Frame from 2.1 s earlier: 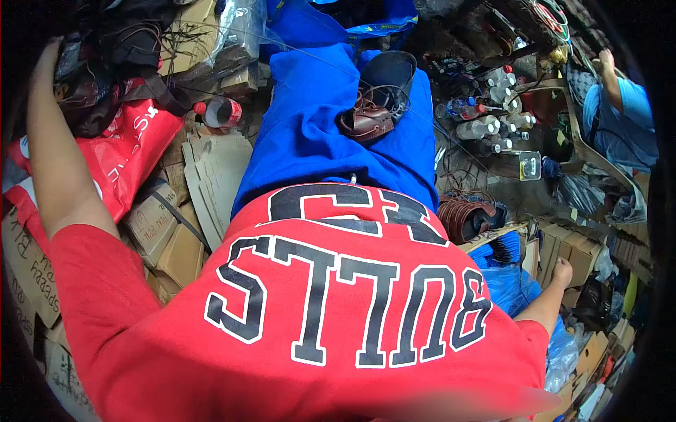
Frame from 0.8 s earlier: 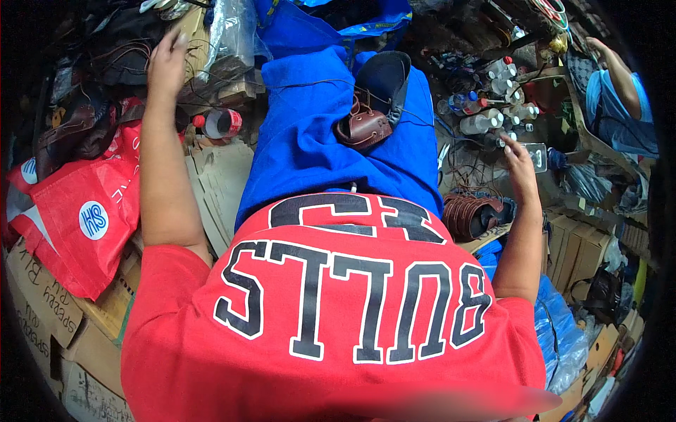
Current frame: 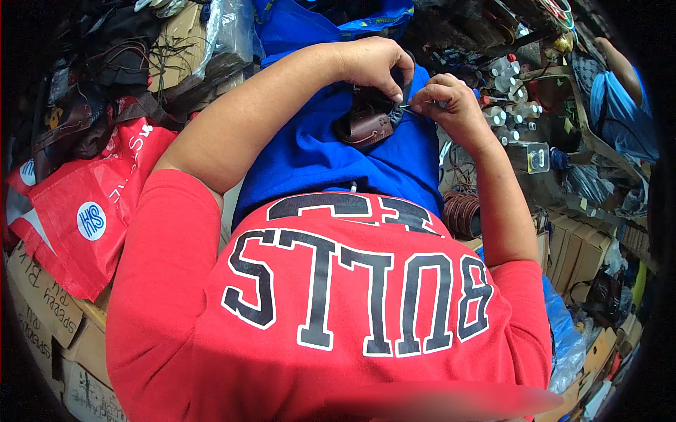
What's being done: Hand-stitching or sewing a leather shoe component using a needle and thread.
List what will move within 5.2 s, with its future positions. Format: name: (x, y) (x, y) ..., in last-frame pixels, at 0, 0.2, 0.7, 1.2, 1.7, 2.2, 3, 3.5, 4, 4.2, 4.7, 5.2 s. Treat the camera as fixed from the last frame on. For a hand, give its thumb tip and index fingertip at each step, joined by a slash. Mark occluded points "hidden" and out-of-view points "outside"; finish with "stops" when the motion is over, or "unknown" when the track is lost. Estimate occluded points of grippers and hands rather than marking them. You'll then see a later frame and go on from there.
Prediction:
brown and black leather shoe upper: (375, 108) (375, 108) (377, 107) (375, 111) (378, 100) (378, 100) (378, 100) (383, 93) (383, 92) (383, 98) (375, 105) (379, 103)
long black stitching thread: (414, 114) (414, 114) (405, 114) (400, 101) (380, 103) (393, 103) (384, 103) (405, 115) (405, 115) (405, 115) (404, 114) (421, 120)
left hand: (394, 102)/(401, 85) (395, 102)/(399, 89) (384, 104)/(403, 101) (384, 99)/(401, 90) (330, 108)/(341, 89) (320, 9)/(311, 46) (284, 19)/(285, 43) (388, 138)/(379, 102) (387, 142)/(377, 128) (382, 109)/(375, 91) (401, 77)/(405, 56) (399, 83)/(397, 45)
right hand: (422, 108)/(417, 101) (414, 110)/(412, 102) (416, 123)/(408, 114) (413, 107)/(408, 104) (413, 131)/(423, 125) (483, 86)/(474, 108) (469, 166)/(472, 148) (401, 87)/(415, 57) (398, 88)/(410, 87) (428, 74)/(430, 65) (402, 106)/(412, 121) (453, 126)/(447, 123)

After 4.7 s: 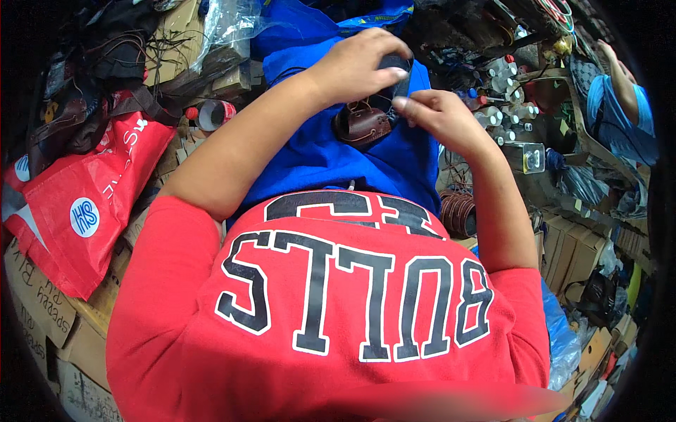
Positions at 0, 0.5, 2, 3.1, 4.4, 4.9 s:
long black stitching thread: (404, 111) (421, 118) (414, 117) (408, 109) (396, 108) (398, 110)
steel sewing needle: hidden (443, 148) (431, 108) (409, 100) (402, 100) (402, 101)
left hand: (400, 74)/(405, 54) (397, 80)/(396, 43) (403, 78)/(409, 50) (388, 94)/(411, 80) (363, 93)/(378, 90) (363, 97)/(378, 92)
right hand: (400, 104)/(410, 119) (451, 124)/(445, 122) (450, 122)/(444, 112) (420, 108)/(411, 101) (425, 108)/(408, 99) (428, 111)/(409, 100)

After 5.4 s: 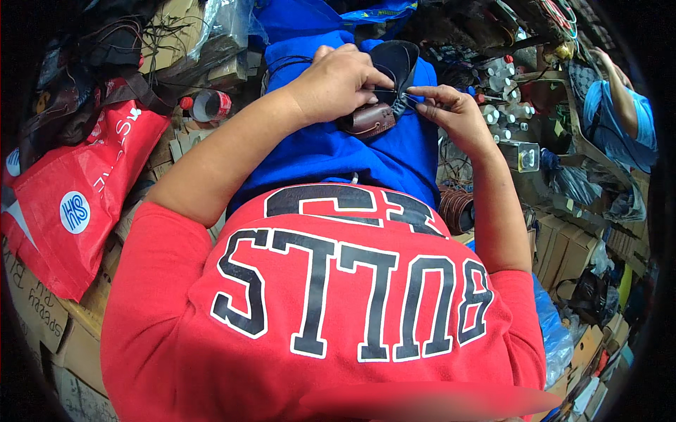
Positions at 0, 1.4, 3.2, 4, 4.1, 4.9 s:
long black stitching thread: (406, 107) (426, 96) (421, 103) (414, 96) stops
left hand: (369, 94)/(383, 87) (374, 87)/(378, 84) (185, 5)/outside (189, 29)/(188, 26) (200, 22)/(195, 13) (395, 93)/(395, 80)
right hand: (418, 109)/(409, 94) (453, 76)/(455, 72) (509, 191)/(513, 179) (503, 141)/(499, 145) (501, 137)/(497, 139) (418, 105)/(414, 97)

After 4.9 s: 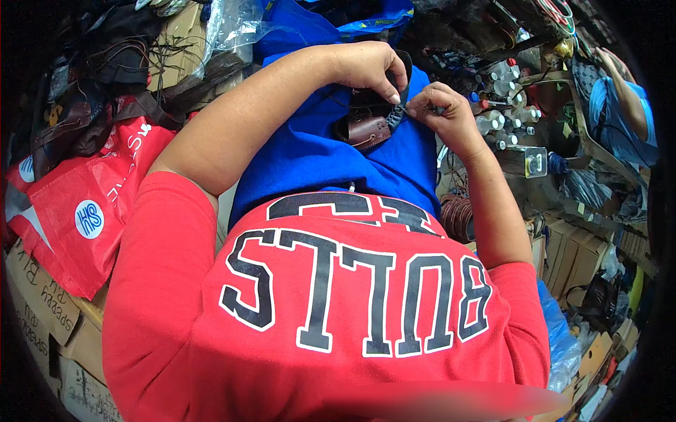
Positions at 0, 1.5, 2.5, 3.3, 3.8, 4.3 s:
brown and black leather shoe upper: (374, 108) (371, 103) (371, 103) (371, 103) (377, 101) (390, 103)
long black stitching thread: (412, 115) (391, 102) (402, 126) stops
left hand: (392, 105)/(393, 92) (335, 44)/(318, 68) (224, 7)/(235, 22) (185, 32)/(190, 19) (257, 38)/(260, 7) (353, 123)/(362, 111)
right hand: (415, 115)/(411, 108) (475, 82)/(454, 81) (453, 143)/(453, 131) (487, 138)/(489, 122) (399, 80)/(404, 48) (416, 99)/(435, 118)

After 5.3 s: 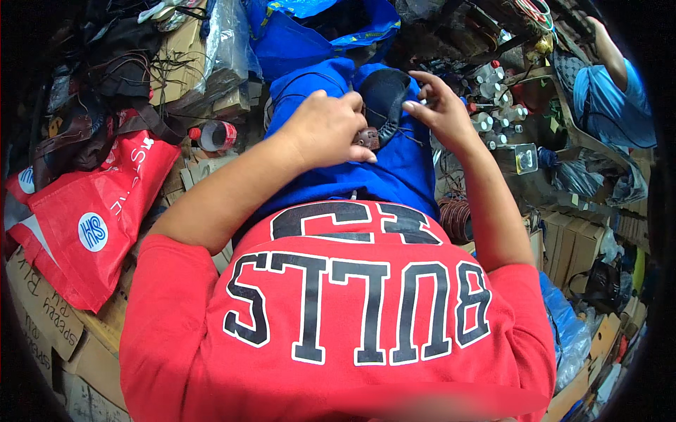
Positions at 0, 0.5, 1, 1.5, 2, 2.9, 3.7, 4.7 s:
brown and black leather shoe upper: (378, 109) (369, 117) (366, 117) (363, 117) (363, 115) (368, 114) (368, 114) (375, 114)
long black stitching thread: (405, 134) (405, 134) (402, 130) (396, 128) (395, 124) (365, 108) (393, 130) (394, 129)
left hand: (366, 151)/(358, 127) (401, 106)/(405, 85) (395, 103)/(392, 92) (382, 100)/(397, 96) (387, 99)/(399, 95) (333, 94)/(354, 86) (357, 110)/(368, 107) (375, 117)/(373, 108)
right hand: (407, 104)/(412, 91) (416, 110)/(416, 115) (428, 133)/(430, 137) (408, 130)/(404, 120) (404, 124)/(399, 112) (407, 131)/(396, 118) (412, 121)/(396, 115) (394, 117)/(392, 110)

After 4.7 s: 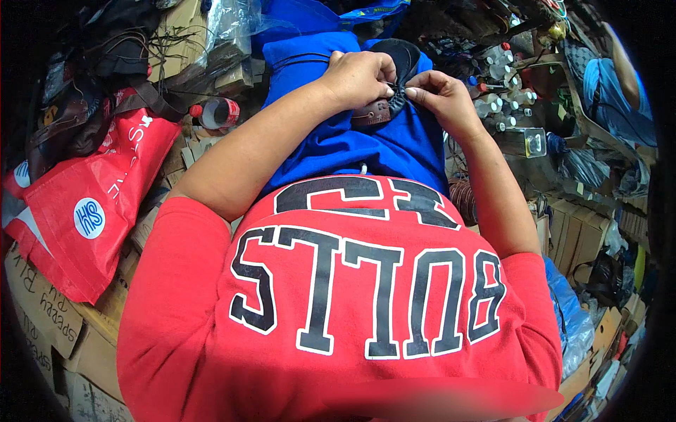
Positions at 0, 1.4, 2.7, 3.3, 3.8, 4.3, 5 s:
long black stitching thread: (409, 102) (403, 83) (399, 84) (390, 82) (400, 88) (419, 94) (412, 99)
left hand: (388, 91)/(386, 81) (374, 83)/(374, 83) unknown
right hand: (408, 90)/(405, 84) (424, 95)/(420, 93) (573, 210)/(578, 197) (465, 105)/(469, 115) (477, 109)/(472, 90) (429, 88)/(425, 81) (426, 105)/(416, 97)

